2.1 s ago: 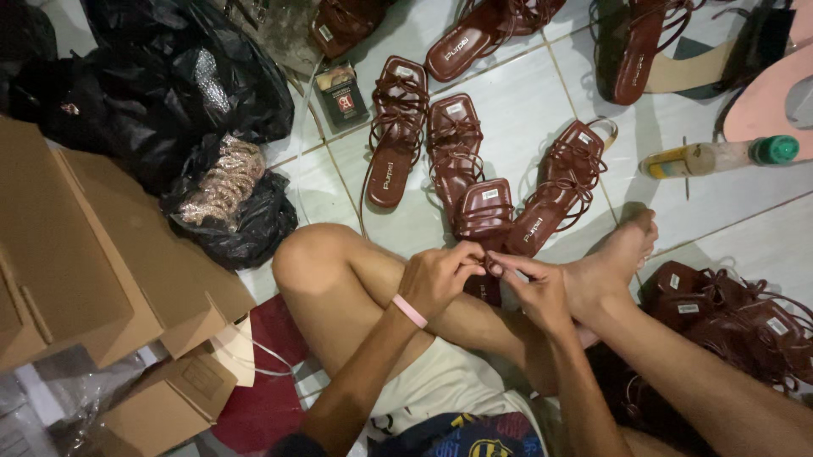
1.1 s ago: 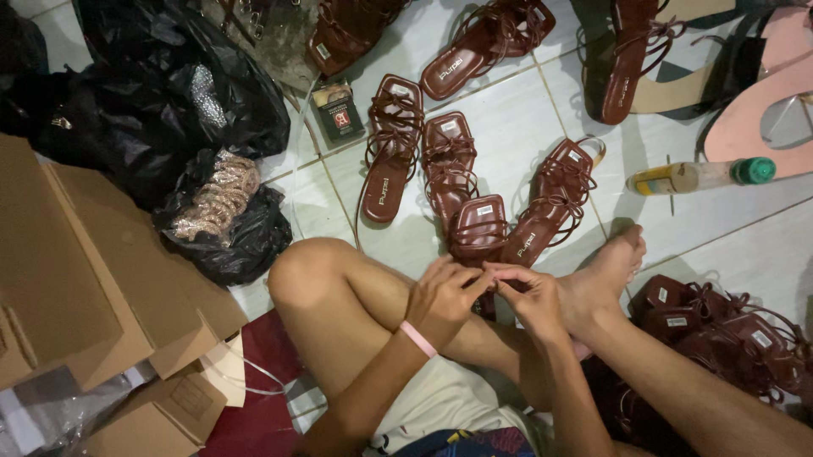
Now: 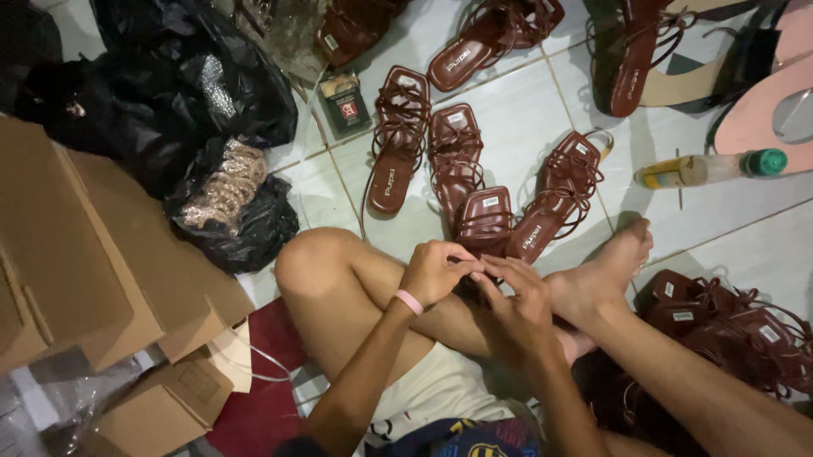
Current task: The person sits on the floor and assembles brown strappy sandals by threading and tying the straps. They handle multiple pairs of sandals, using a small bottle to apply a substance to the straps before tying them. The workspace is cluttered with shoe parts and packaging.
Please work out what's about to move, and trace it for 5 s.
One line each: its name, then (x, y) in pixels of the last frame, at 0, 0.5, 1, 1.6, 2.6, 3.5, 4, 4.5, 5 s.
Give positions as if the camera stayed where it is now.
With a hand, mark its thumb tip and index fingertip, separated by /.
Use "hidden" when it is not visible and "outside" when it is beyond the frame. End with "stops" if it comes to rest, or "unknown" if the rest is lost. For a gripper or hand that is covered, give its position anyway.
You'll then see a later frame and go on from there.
left hand: (476, 263)/(476, 261) (472, 267)/(471, 268) (481, 268)/(479, 261) (480, 260)/(472, 262) (480, 259)/(475, 262) (488, 283)/(486, 250) (483, 269)/(488, 259) (481, 277)/(480, 242) (485, 276)/(482, 260)
right hand: (478, 279)/(483, 263) (481, 287)/(483, 273) (488, 285)/(491, 258) (480, 276)/(486, 263) (478, 275)/(485, 264) (492, 291)/(496, 273) (505, 277)/(506, 277) (508, 287)/(510, 260) (502, 269)/(494, 254)

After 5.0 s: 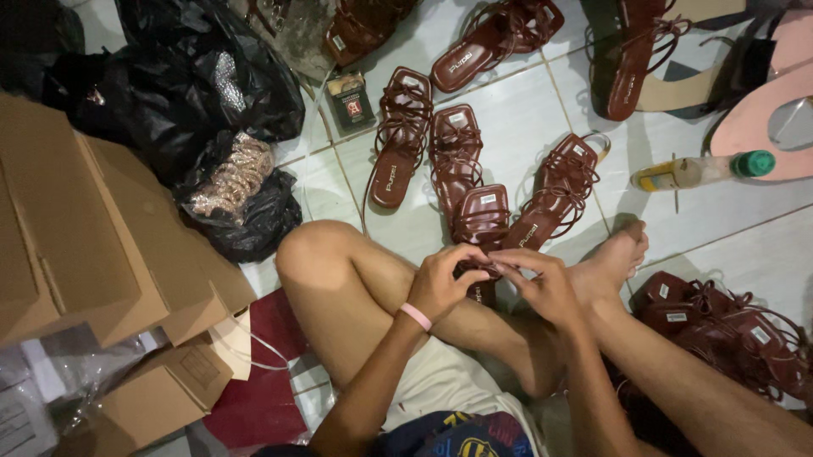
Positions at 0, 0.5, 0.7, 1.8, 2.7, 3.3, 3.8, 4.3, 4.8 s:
brown strappy sandal: (480, 240) (484, 237) (484, 237) (489, 223) (521, 178) (505, 250) stops
thin brown strap: (363, 207) (363, 207) (363, 207) hidden hidden hidden (391, 220) (400, 182) (528, 180)
left hand: (484, 273)/(481, 258) (486, 272)/(483, 260) (486, 273)/(481, 262) (489, 267)/(488, 252) (716, 225)/(725, 208) (416, 198)/(411, 191) (397, 229)/(378, 209) (382, 207)/(383, 195) (530, 189)/(529, 180)
right hand: (500, 268)/(493, 252) (501, 268)/(493, 261) (498, 266)/(492, 260) (512, 274)/(507, 265) (640, 194)/(634, 179) (584, 245)/(584, 226) (571, 241)/(571, 228) (569, 238)/(565, 225) (523, 216)/(525, 212)

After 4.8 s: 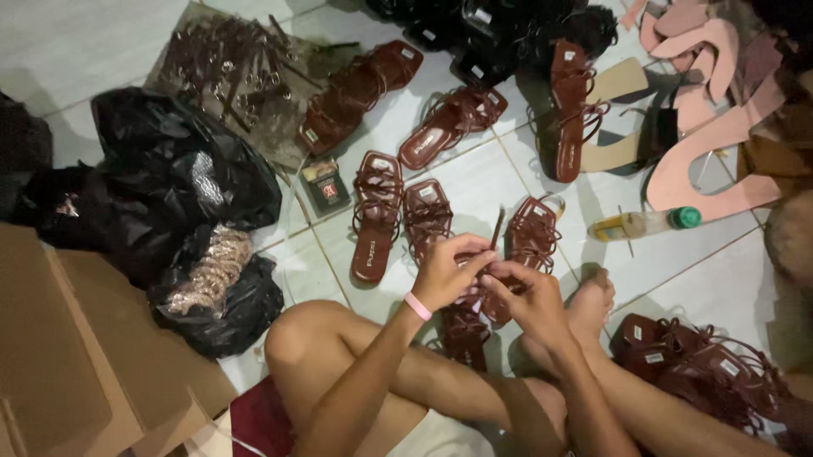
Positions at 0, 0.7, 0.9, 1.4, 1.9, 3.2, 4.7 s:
brown strappy sandal: (465, 324) (460, 304) (457, 310) (470, 310) hidden (469, 306) (462, 301)
thin brown strap: (490, 251) (470, 242) (465, 235) (475, 241) (466, 225) (503, 316) (467, 307)
left hand: (491, 256)/(489, 247) (443, 303)/(456, 285) (456, 294)/(465, 293) (464, 311)/(472, 302) (564, 318)/(603, 311) (475, 287)/(476, 284) (464, 284)/(467, 283)
right hand: (488, 280)/(489, 276) (471, 271)/(470, 270) (470, 273)/(468, 272) (470, 274)/(472, 268) (454, 254)/(456, 252) (501, 309)/(493, 292) (464, 315)/(463, 315)

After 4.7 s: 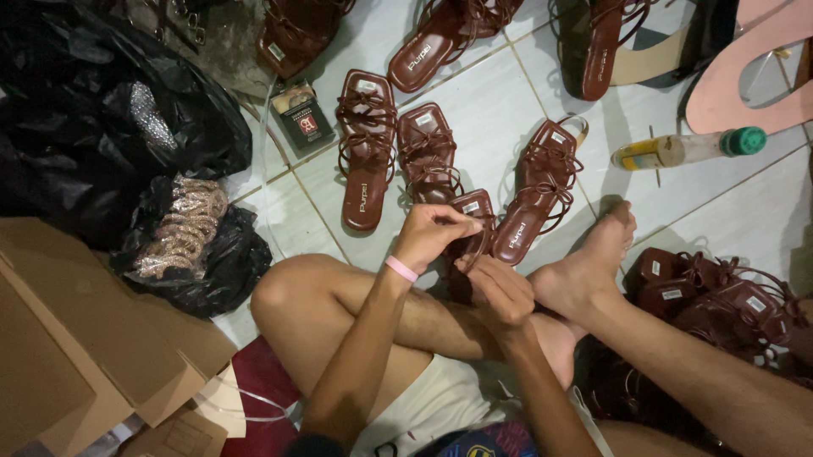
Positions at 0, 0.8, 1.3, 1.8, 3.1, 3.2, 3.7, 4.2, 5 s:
thin brown strap: (475, 254) (468, 244) (470, 238) (469, 239) (514, 246) (515, 249) (507, 237) (499, 224) (511, 258)
right hand: (472, 267)/(470, 268) (468, 266)/(463, 257) (472, 254)/(470, 247) (469, 258)/(468, 253) (538, 262)/(534, 263) (547, 276)/(543, 278) (564, 297)/(557, 296) (518, 238)/(514, 223) (511, 252)/(506, 257)

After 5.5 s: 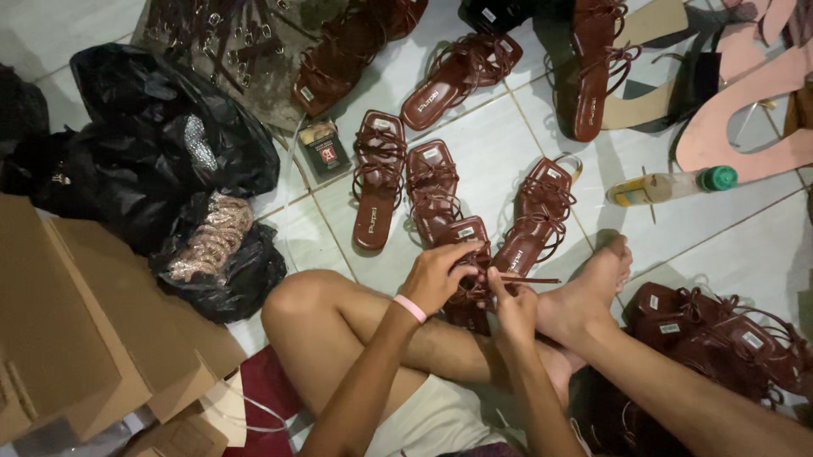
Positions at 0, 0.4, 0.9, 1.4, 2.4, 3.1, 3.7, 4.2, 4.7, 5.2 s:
brown strappy sandal: (465, 277) (463, 275) (456, 276) stops
thin brown strap: (506, 279) (506, 289) (507, 293) (479, 256) (464, 263) (462, 262) (458, 261) (448, 261) (444, 262) (449, 267)
left hand: (473, 267)/(479, 242) (469, 269)/(468, 255) (464, 269)/(462, 247) (454, 262)/(453, 246) (452, 267)/(455, 250) (452, 265)/(458, 248) (445, 263)/(445, 241) (432, 262)/(441, 251) (423, 261)/(430, 252) (428, 299)/(441, 285)
right hand: (494, 270)/(488, 274) (494, 281)/(490, 287) (497, 288)/(493, 290) (499, 251)/(500, 236) (481, 270)/(472, 257) (476, 267)/(468, 255) (472, 270)/(468, 254) (451, 276)/(451, 249) stops

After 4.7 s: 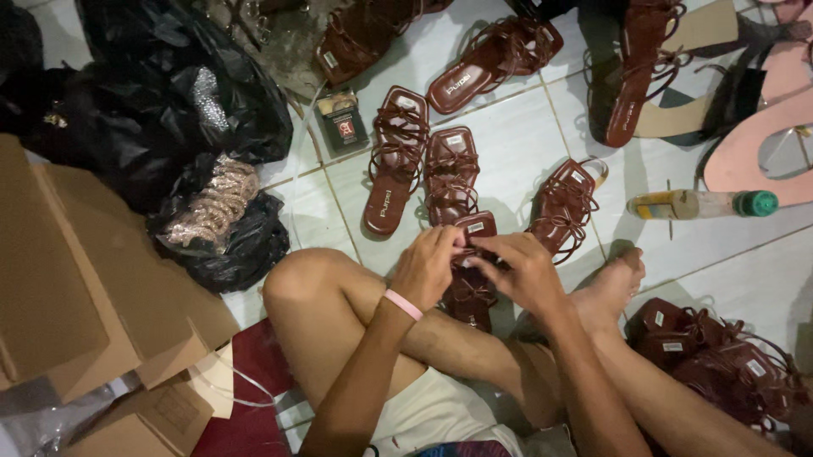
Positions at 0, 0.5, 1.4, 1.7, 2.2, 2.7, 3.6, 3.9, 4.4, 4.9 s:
thin brown strap: (469, 251) (473, 258) (483, 257) (479, 254) (480, 253) (483, 253) (488, 250) stops
left hand: (447, 249)/(455, 240) (449, 288)/(464, 275) (463, 261)/(477, 255) (465, 262)/(467, 253) (467, 262)/(472, 252) (470, 268)/(474, 257) (472, 272)/(483, 241) (476, 278)/(488, 244) (489, 263)/(477, 246) (477, 262)/(503, 235)
right hand: (476, 262)/(478, 239) (478, 265)/(479, 240) (489, 258)/(487, 239) (489, 259)/(488, 241) (486, 258)/(487, 237) (487, 260)/(487, 240) (507, 260)/(495, 248) (498, 262)/(493, 247) (498, 251)/(489, 243) (497, 247)/(489, 242)

